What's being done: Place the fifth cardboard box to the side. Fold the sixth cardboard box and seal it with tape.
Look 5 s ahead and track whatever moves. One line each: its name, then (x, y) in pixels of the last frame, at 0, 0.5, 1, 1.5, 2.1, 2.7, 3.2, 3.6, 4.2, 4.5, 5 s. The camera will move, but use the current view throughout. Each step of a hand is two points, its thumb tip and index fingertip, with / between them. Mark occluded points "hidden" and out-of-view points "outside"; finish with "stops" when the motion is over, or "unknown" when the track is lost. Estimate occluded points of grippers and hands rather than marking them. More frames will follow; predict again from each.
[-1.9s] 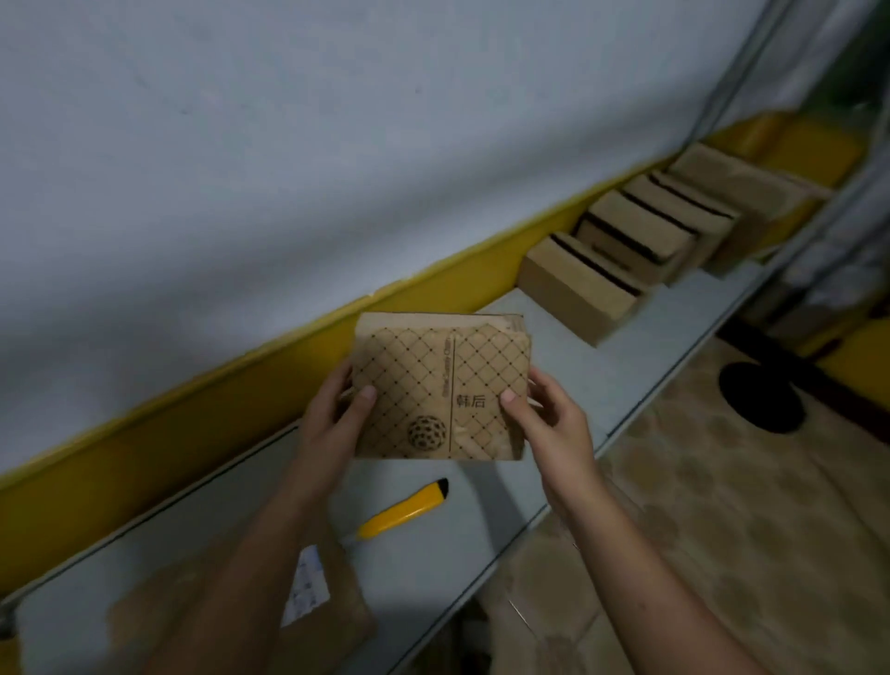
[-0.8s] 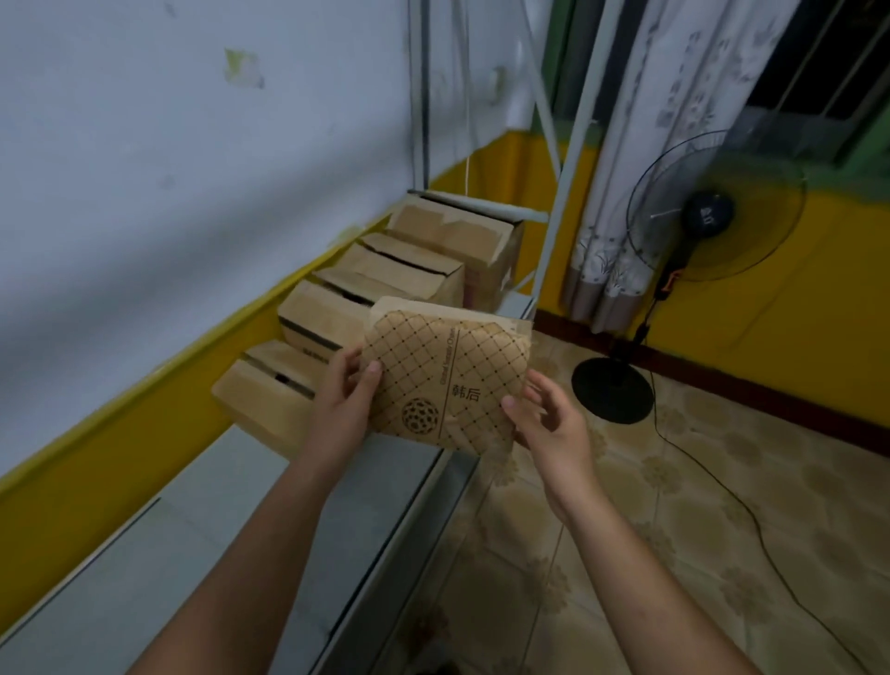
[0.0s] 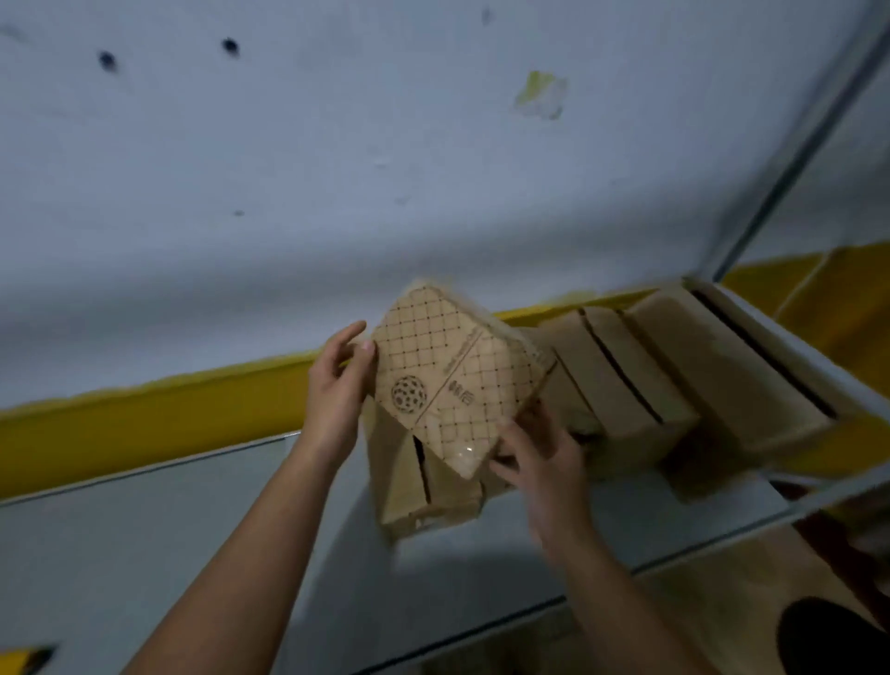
small lattice-patterned cardboard box: (456, 379) (407, 421) (405, 430) (407, 431) (425, 423) (414, 404) stops
left hand: (366, 341)/(366, 323) (392, 426)/(356, 402) (378, 438)/(361, 412) (378, 439)/(357, 414) (398, 428)/(378, 404) (371, 421)/(336, 382) outside outside unknown
right hand: (501, 424)/(511, 403) (420, 473)/(423, 474) (409, 479)/(419, 496) (434, 460)/(464, 416) (447, 487)/(470, 416) (388, 448)/(397, 374) outside/(75, 546) outside unknown

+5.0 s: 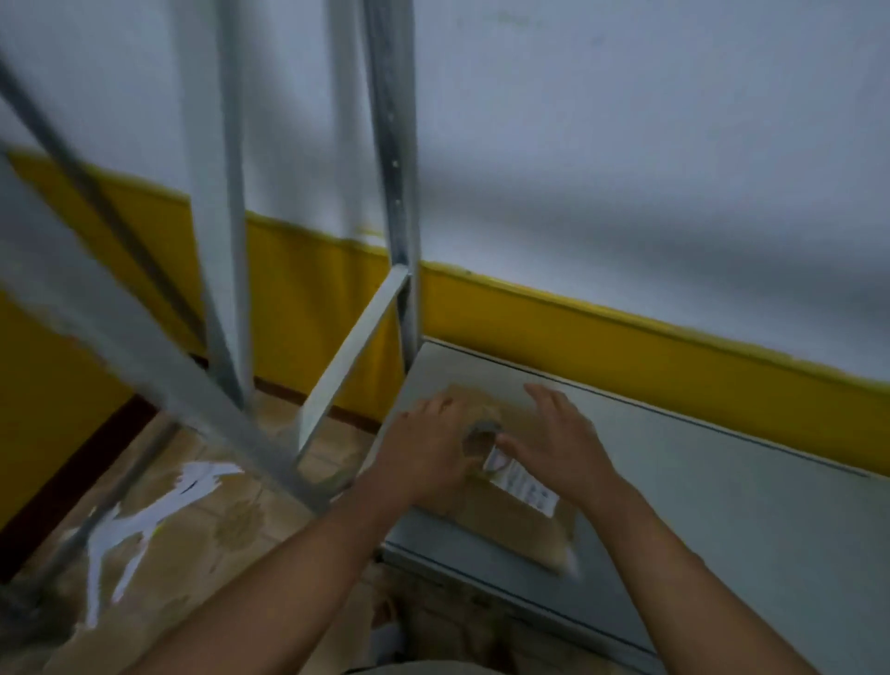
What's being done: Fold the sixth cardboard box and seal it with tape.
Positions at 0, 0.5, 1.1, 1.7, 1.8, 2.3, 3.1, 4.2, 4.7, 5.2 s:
brown cardboard box with white shipping label: (494, 480) (494, 480) (494, 480) (503, 473) (502, 473) (502, 474) (538, 421) (537, 404) (550, 423) (549, 427)
roll of clear packing tape: (480, 434) (488, 432) (407, 402) stops
yellow utility knife: (618, 528) (618, 528) (654, 495) (701, 485) stops
left hand: (481, 453)/(471, 398) (494, 460)/(490, 404) (424, 427)/(397, 385) (465, 499)/(452, 453) (462, 497)/(449, 449) (446, 464)/(435, 447) (500, 451)/(478, 388) (493, 402)/(505, 402) (491, 387)/(495, 370) (510, 399)/(515, 370)
right hand: (497, 433)/(527, 383) (593, 527)/(646, 482) (642, 530)/(660, 537) (553, 507)/(576, 488) (564, 511)/(581, 497) (569, 508)/(569, 503) (573, 475)/(593, 443) (617, 421)/(622, 396) (620, 423)/(615, 408) (612, 417)/(622, 399)

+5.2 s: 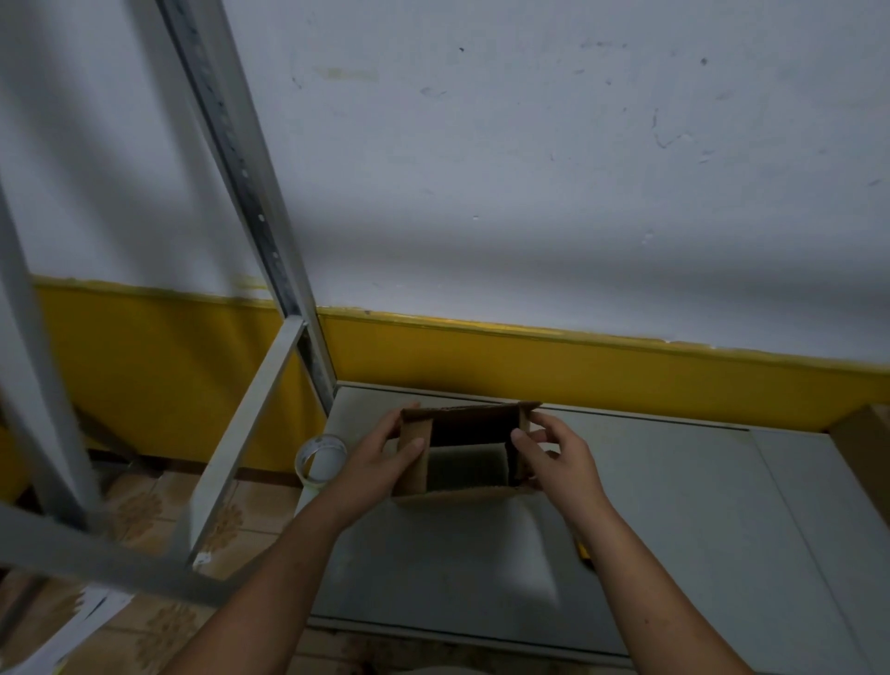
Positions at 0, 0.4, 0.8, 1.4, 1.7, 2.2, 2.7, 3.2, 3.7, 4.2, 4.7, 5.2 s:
brown cardboard box with white shipping label: (466, 454) (453, 453) (454, 458) (454, 461) (454, 461) (463, 459) (471, 455) (479, 467) (477, 474) (469, 479) (467, 481) (464, 487)
left hand: (420, 435)/(421, 404) (406, 428)/(413, 410) (407, 429)/(419, 416) (409, 454)/(411, 448) (409, 453)/(393, 410) (421, 465)/(421, 422) (422, 505)/(415, 449) (424, 524)/(405, 467) (416, 458)/(397, 420) (399, 453)/(424, 439) (415, 449)/(426, 448) (403, 467)/(417, 435)
right hand: (519, 431)/(527, 411) (506, 454)/(510, 424) (491, 485)/(481, 460) (508, 456)/(524, 435) (515, 445)/(518, 447) (521, 450)/(525, 429) (498, 498)/(503, 482) (475, 530)/(506, 490) (490, 551)/(511, 493) (537, 480)/(535, 459) (520, 492)/(514, 459) (522, 480)/(522, 435)

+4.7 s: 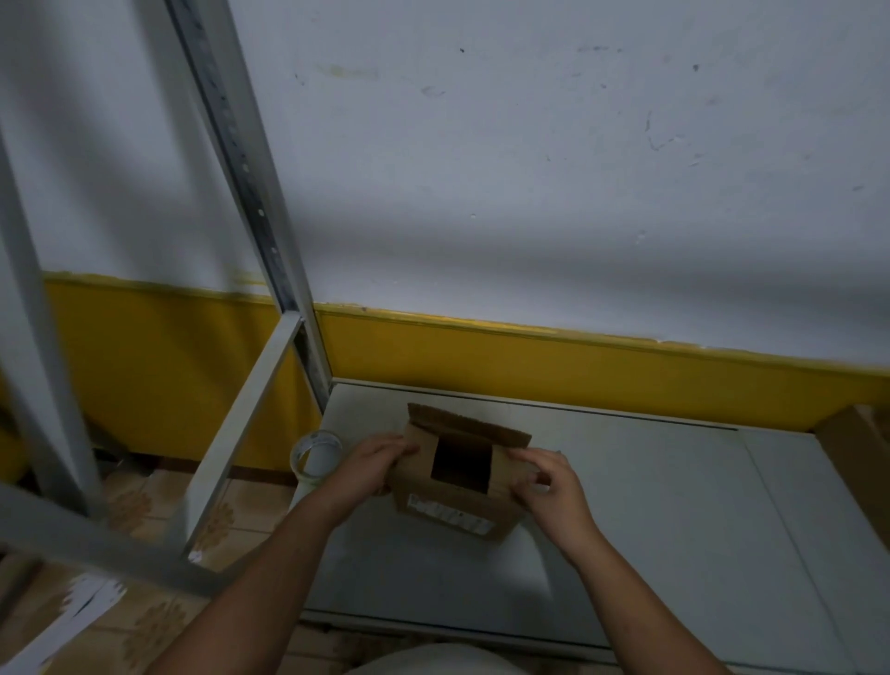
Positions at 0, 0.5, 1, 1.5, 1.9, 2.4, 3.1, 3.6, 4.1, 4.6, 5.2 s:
roll of clear packing tape: (317, 458) (317, 458) (317, 458) (317, 458) (317, 458) (318, 457) (375, 383) (464, 415) (459, 425) (423, 418) (428, 429)
left hand: (411, 443)/(421, 443) (398, 462)/(413, 430) (398, 437)/(416, 444) (407, 463)/(413, 451) (389, 446)/(396, 436) (331, 477)/(334, 446) (374, 416)/(377, 403) (448, 446)/(450, 420) (467, 433)/(458, 440) (469, 410)/(420, 440) (449, 407)/(426, 437)
right hand: (514, 487)/(508, 454) (515, 475)/(517, 431) (507, 484)/(509, 456) (505, 487)/(507, 455) (504, 482)/(509, 454) (504, 482)/(508, 452) (500, 444)/(510, 409) (495, 394)/(498, 387) (494, 404)/(500, 398) (515, 386)/(534, 387) (543, 396)/(568, 403)

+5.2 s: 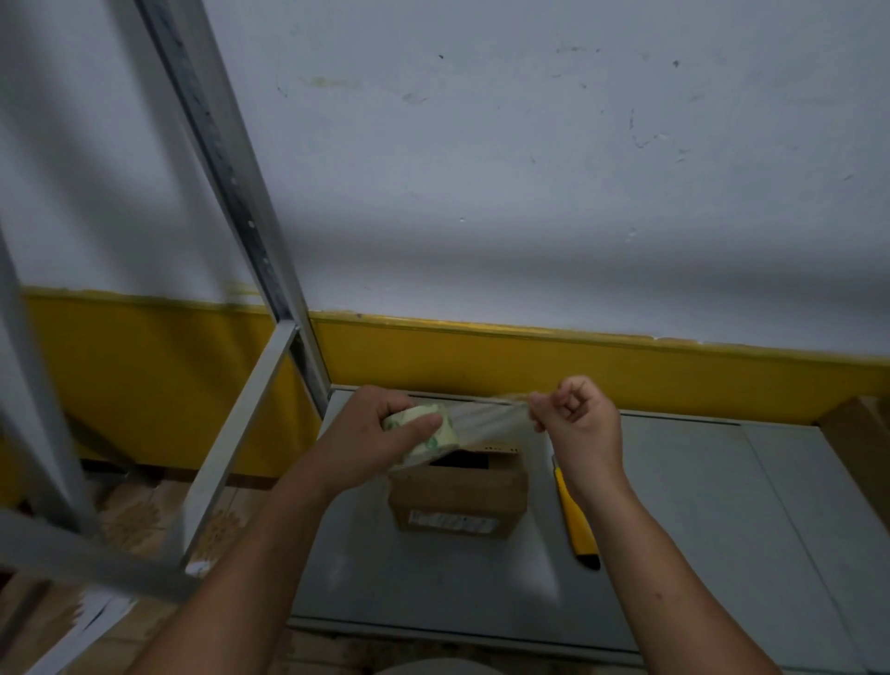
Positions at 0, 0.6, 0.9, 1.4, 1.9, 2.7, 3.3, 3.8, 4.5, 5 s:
roll of clear packing tape: (419, 436) (387, 448) (389, 447) (374, 458) (383, 471) (355, 467) (360, 467) (363, 468) stops
left hand: (440, 412)/(418, 443) (423, 414)/(381, 442) (437, 431)/(402, 425) (439, 454)/(421, 453) (431, 458)/(406, 481) (407, 458)/(382, 467) (414, 456)/(394, 473) (415, 457)/(396, 469) (419, 457)/(399, 473) (422, 454)/(402, 466)
right hand: (537, 398)/(560, 405) (559, 426)/(580, 430) (567, 428)/(592, 430) (589, 440)/(610, 439) (576, 452)/(593, 453) (538, 461)/(550, 453) (540, 458)/(550, 452) (522, 461)/(533, 463) (524, 453)/(511, 482) (489, 447)/(505, 476)

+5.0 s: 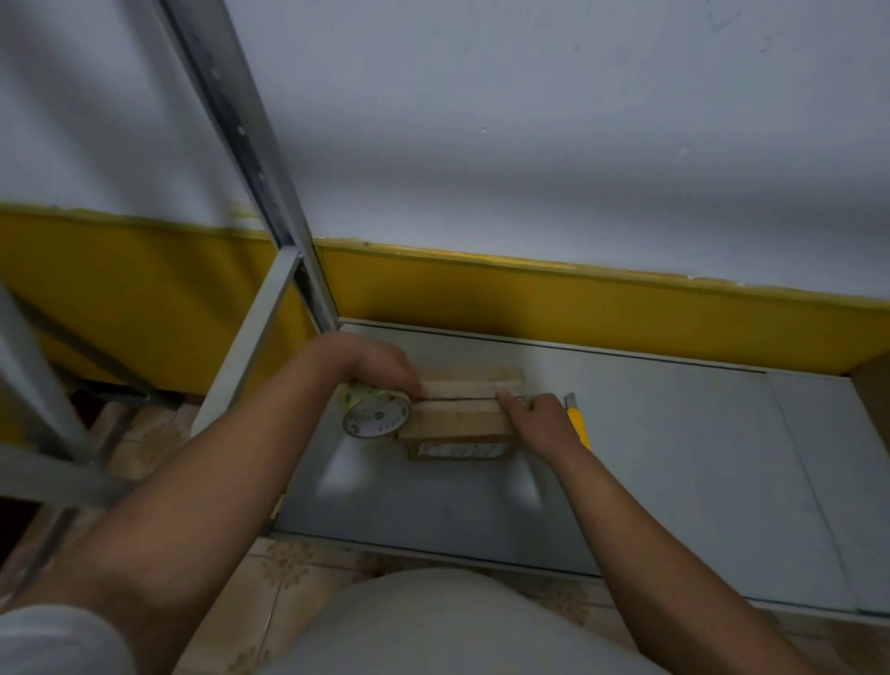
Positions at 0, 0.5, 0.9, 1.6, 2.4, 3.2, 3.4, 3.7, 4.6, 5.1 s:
roll of clear packing tape: (374, 409) (384, 405) (359, 417) (329, 432) (357, 374) (371, 334) (374, 338) (383, 340) (392, 343) (389, 348)
left hand: (432, 391)/(411, 402) (396, 384)/(379, 409) (388, 387)/(359, 410) (372, 403)/(328, 421) (398, 361)/(364, 380) (384, 420)/(405, 420) (399, 419)/(421, 418) (396, 424)/(400, 416) (394, 446)/(385, 445) (400, 440)/(397, 436)
right hand: (501, 386)/(516, 415) (501, 389)/(512, 419) (492, 393)/(504, 428) (491, 392)/(502, 423) (402, 413)/(404, 347) (386, 366)/(392, 332) (388, 369)/(396, 335) (394, 372)/(405, 335) (404, 375)/(416, 339) (400, 380)/(413, 342)

